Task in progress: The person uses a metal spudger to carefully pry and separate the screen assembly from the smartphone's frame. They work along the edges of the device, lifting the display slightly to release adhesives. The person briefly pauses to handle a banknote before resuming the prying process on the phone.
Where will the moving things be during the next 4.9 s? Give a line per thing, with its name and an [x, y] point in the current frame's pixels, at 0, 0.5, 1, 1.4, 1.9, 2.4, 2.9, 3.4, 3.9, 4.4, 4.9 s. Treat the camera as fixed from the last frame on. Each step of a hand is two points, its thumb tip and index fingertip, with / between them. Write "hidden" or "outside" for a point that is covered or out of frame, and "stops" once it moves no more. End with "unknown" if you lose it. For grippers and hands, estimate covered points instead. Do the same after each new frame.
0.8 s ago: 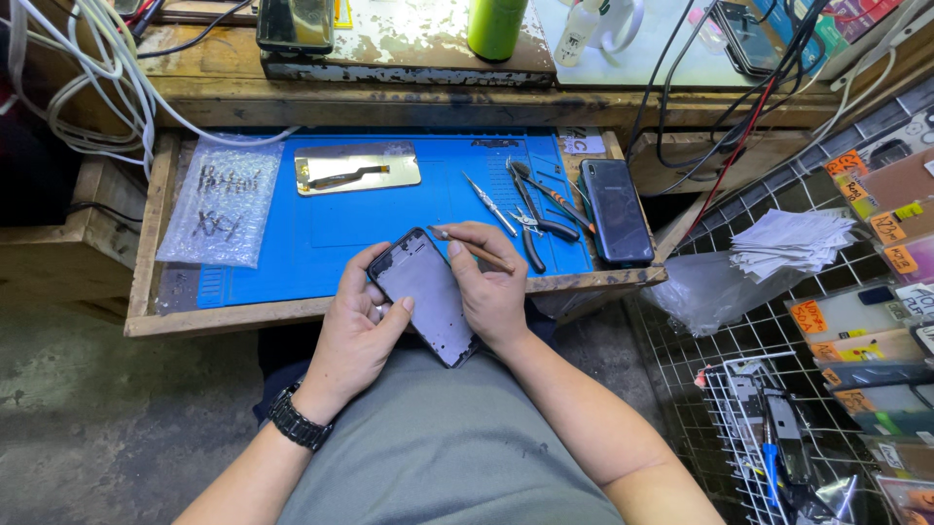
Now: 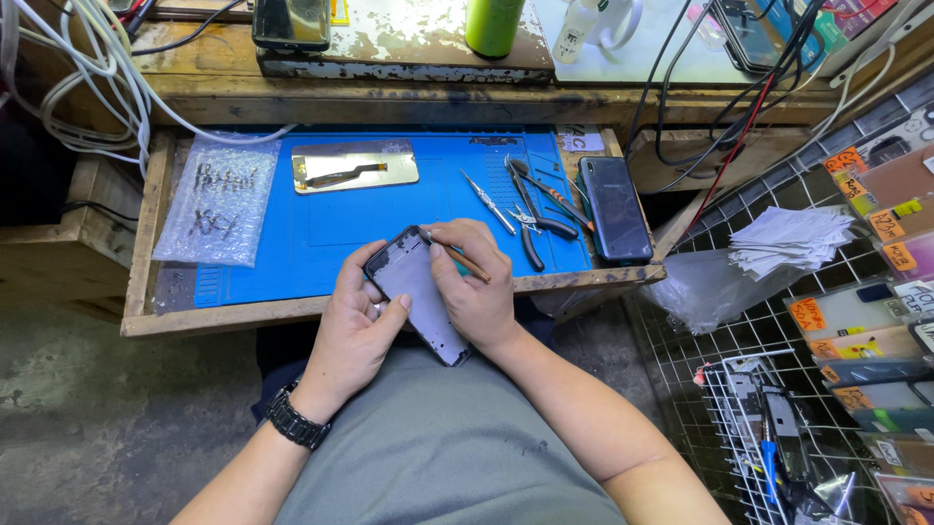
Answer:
thin spudger with brown handle: [458, 257] [465, 262] [478, 279] [502, 317] [486, 289] [488, 296] [509, 324] [514, 331] [503, 329] [501, 329] hidden
right hand: [436, 249]/[433, 233] [445, 255]/[441, 246] [455, 271]/[451, 263] [481, 306]/[474, 295] [466, 286]/[463, 275] [467, 287]/[461, 278] [490, 319]/[486, 307] [496, 323]/[491, 313] [500, 336]/[493, 320] [498, 335]/[493, 318] [491, 329]/[487, 312]

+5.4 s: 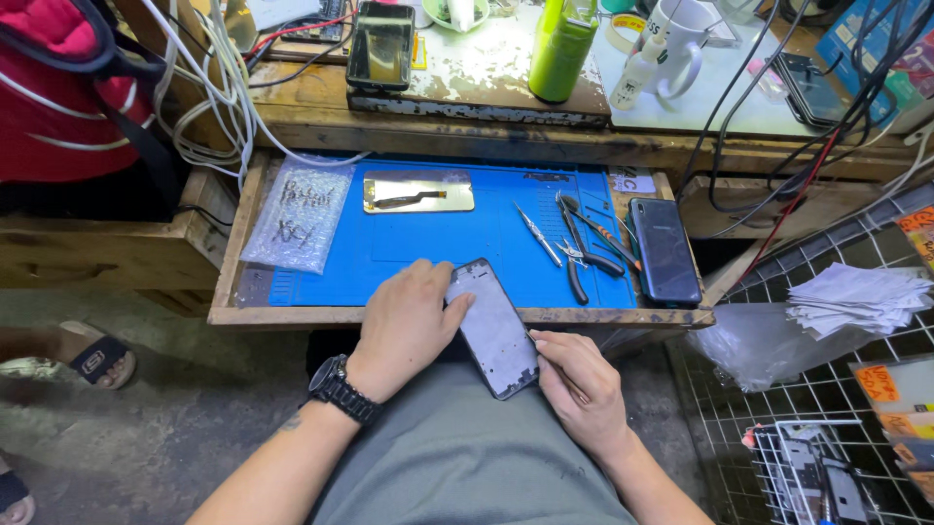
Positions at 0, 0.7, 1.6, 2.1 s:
left hand: [469, 300]/[445, 285] [471, 300]/[459, 267] stops
right hand: [540, 359]/[539, 342] [533, 358]/[534, 339] [530, 351]/[531, 331] [525, 345]/[524, 325]

